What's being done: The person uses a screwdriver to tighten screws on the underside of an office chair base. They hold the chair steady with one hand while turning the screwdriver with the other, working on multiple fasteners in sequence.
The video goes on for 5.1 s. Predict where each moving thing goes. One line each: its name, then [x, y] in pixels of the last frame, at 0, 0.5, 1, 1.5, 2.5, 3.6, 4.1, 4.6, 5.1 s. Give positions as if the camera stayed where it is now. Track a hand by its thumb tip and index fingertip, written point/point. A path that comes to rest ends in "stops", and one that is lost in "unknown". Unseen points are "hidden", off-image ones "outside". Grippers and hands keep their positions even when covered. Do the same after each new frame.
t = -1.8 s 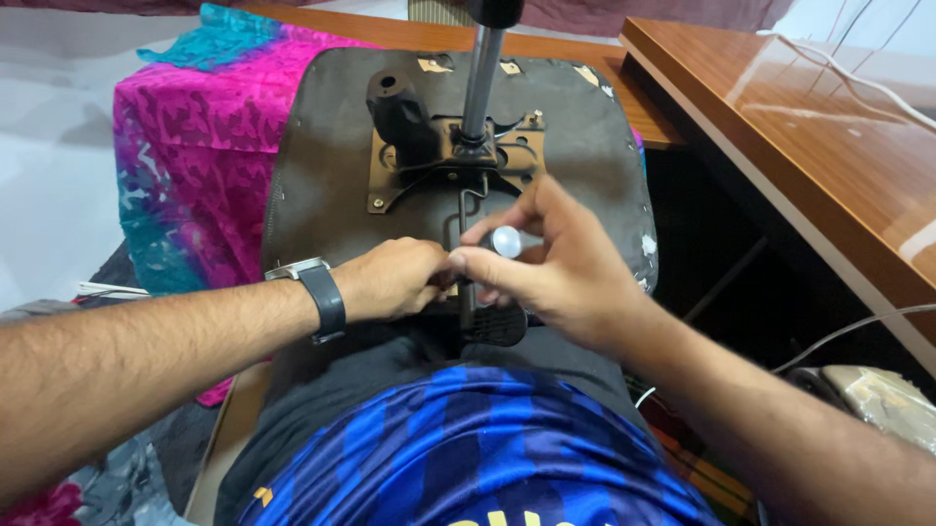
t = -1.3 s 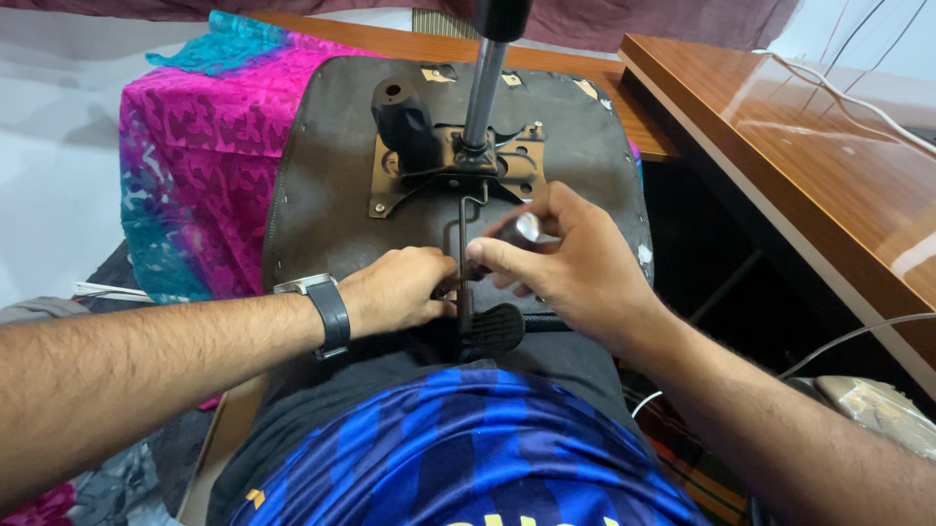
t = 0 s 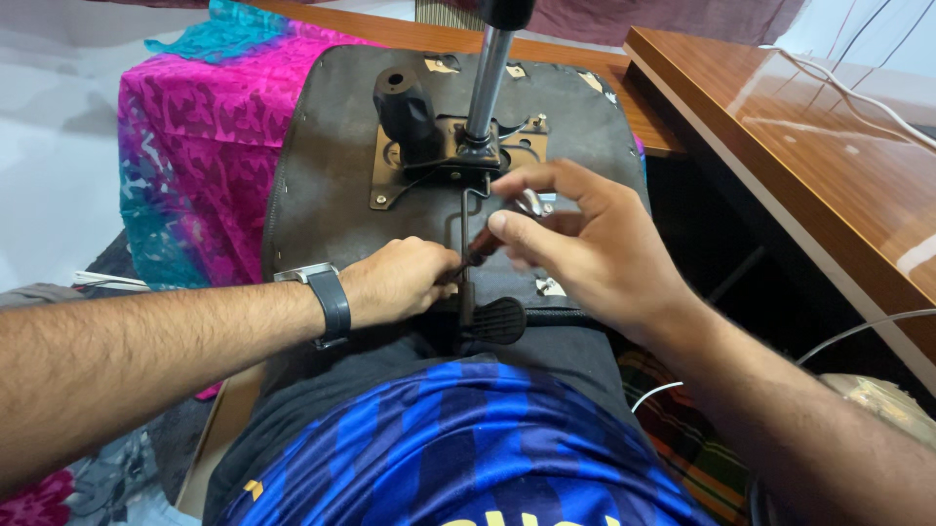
screwdriver with dark red handle and silver cap: [487, 243] [490, 256] [459, 250] [489, 235] [467, 248] stops
right hand: [498, 223]/[493, 193] [485, 231]/[498, 226] [475, 251]/[463, 198] [514, 224]/[501, 183] [490, 241]/[479, 198] [492, 235]/[478, 205] [488, 235]/[474, 204] [495, 228]/[477, 197] [498, 235]/[477, 208]

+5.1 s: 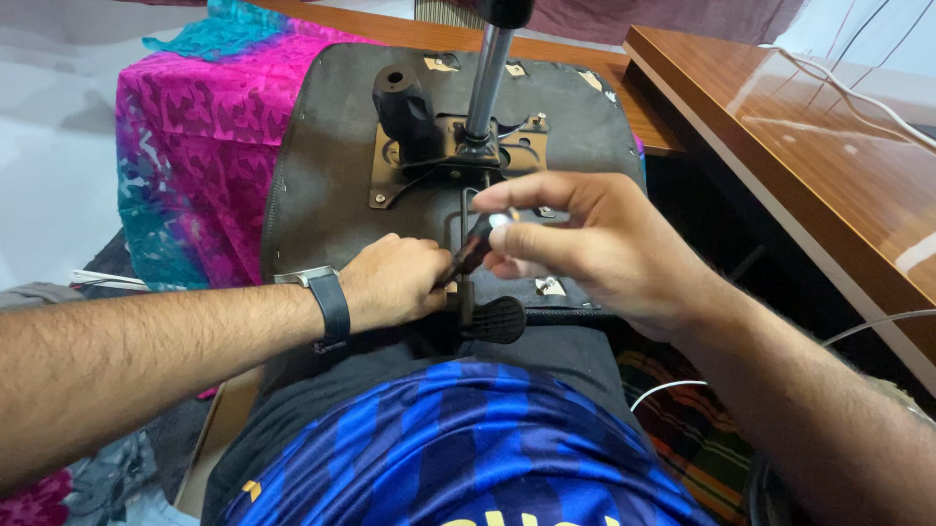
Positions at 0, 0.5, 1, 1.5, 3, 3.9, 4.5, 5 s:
screwdriver with dark red handle and silver cap: [474, 250] [484, 251] [476, 292] [482, 303] [475, 256] [483, 255] [485, 253] [490, 252]
right hand: [498, 233]/[477, 207] [499, 217]/[488, 227] [481, 310]/[435, 268] [451, 349]/[429, 283] [482, 252]/[477, 229] [501, 234]/[535, 230] [495, 233]/[527, 208] [502, 234]/[527, 215]

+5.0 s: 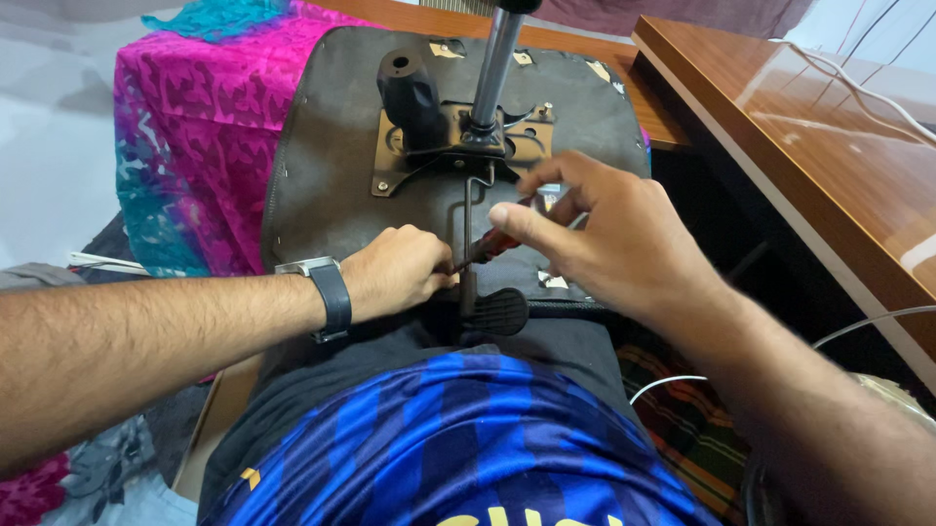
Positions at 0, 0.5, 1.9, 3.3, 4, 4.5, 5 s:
screwdriver with dark red handle and silver cap: [494, 241] [485, 252] [600, 182] [601, 226] [597, 216] [625, 223] [625, 225]
left hand: [450, 279]/[443, 276] [450, 281]/[446, 278] [462, 255]/[457, 232] [561, 282]/[563, 281] [569, 288]/[548, 269] [561, 290]/[557, 276] [562, 290]/[560, 274]
right hand: [508, 223]/[533, 204] [490, 231]/[513, 203] [635, 123]/[638, 117] [600, 232]/[591, 207] [594, 225]/[615, 171] [621, 214]/[640, 172] [632, 213]/[639, 172]

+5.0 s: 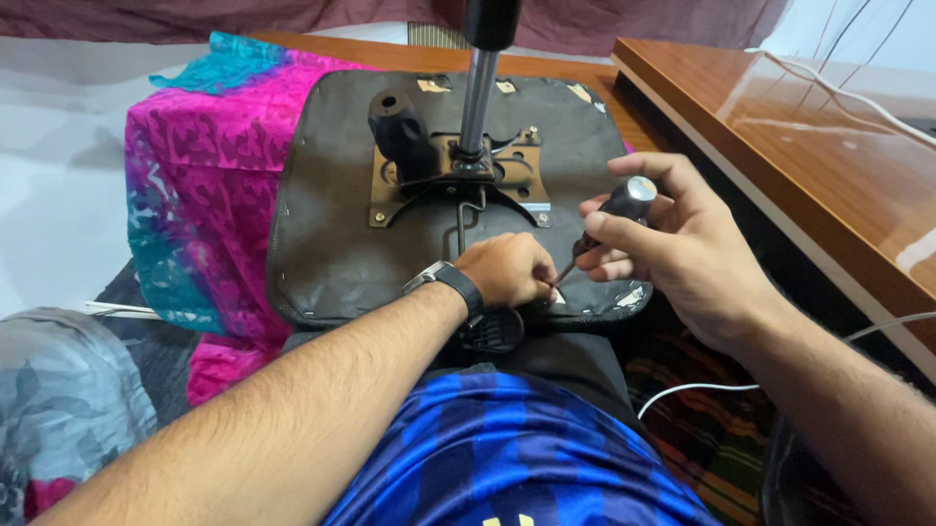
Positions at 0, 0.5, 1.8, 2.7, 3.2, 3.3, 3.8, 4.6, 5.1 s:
screwdriver with dark red handle and silver cap: [600, 234] [593, 227] [601, 241] [588, 236] [589, 239] [586, 245] [581, 247] [599, 232] [595, 245]
right hand: [603, 223]/[609, 182] [603, 236]/[596, 192] [596, 244]/[594, 208] [590, 240]/[583, 200] [591, 247]/[576, 217] [574, 254]/[569, 227] [572, 263]/[575, 242] [605, 227]/[600, 200] [590, 235]/[610, 217]

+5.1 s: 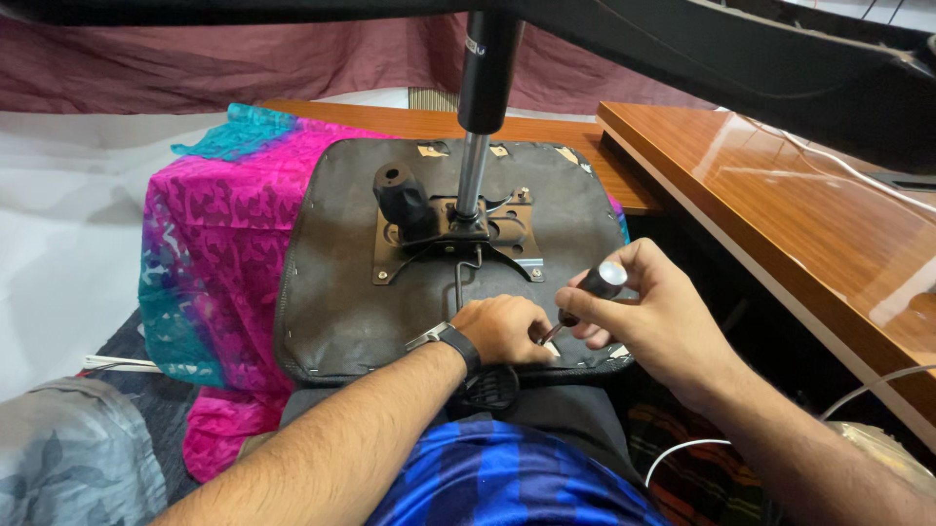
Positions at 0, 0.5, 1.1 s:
right hand: [574, 295]/[592, 278] [581, 295]/[585, 276] [573, 306]/[571, 282]

